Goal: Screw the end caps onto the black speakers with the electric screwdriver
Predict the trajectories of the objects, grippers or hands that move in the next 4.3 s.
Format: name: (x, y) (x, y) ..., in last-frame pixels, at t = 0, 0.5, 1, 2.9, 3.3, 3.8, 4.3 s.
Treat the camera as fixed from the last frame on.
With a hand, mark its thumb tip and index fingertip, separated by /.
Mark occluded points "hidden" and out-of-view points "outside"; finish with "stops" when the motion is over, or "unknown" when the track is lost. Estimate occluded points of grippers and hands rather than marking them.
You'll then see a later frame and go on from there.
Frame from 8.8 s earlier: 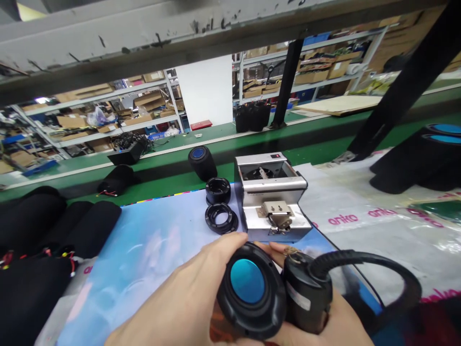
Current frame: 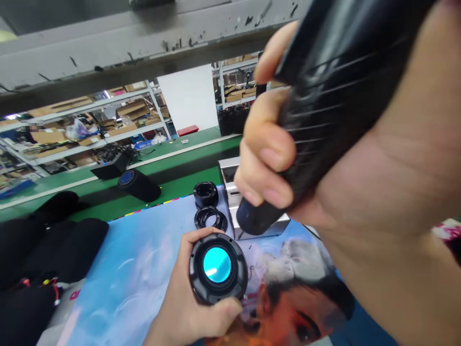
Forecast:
black corded electric screwdriver: hidden hidden hidden hidden (297, 139) (317, 122) hidden
left hand: (242, 301)/(213, 234) (244, 304)/(213, 236) (247, 309)/(215, 235) (211, 249)/(212, 241) (245, 309)/(212, 233) (244, 316)/(213, 235) (252, 325)/(219, 224)

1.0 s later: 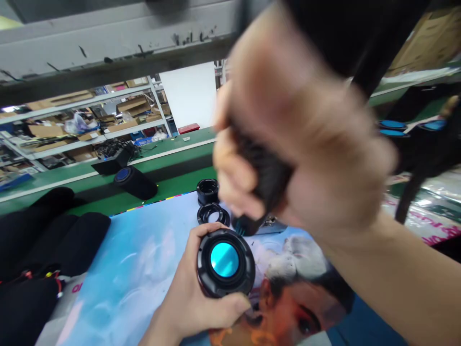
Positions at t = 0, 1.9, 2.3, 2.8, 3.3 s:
black corded electric screwdriver: (277, 135) hidden (314, 132) (336, 115) hidden
left hand: (254, 300)/(221, 230) (217, 242)/(217, 236) (252, 300)/(217, 228) (251, 306)/(219, 230) (261, 314)/(225, 219)

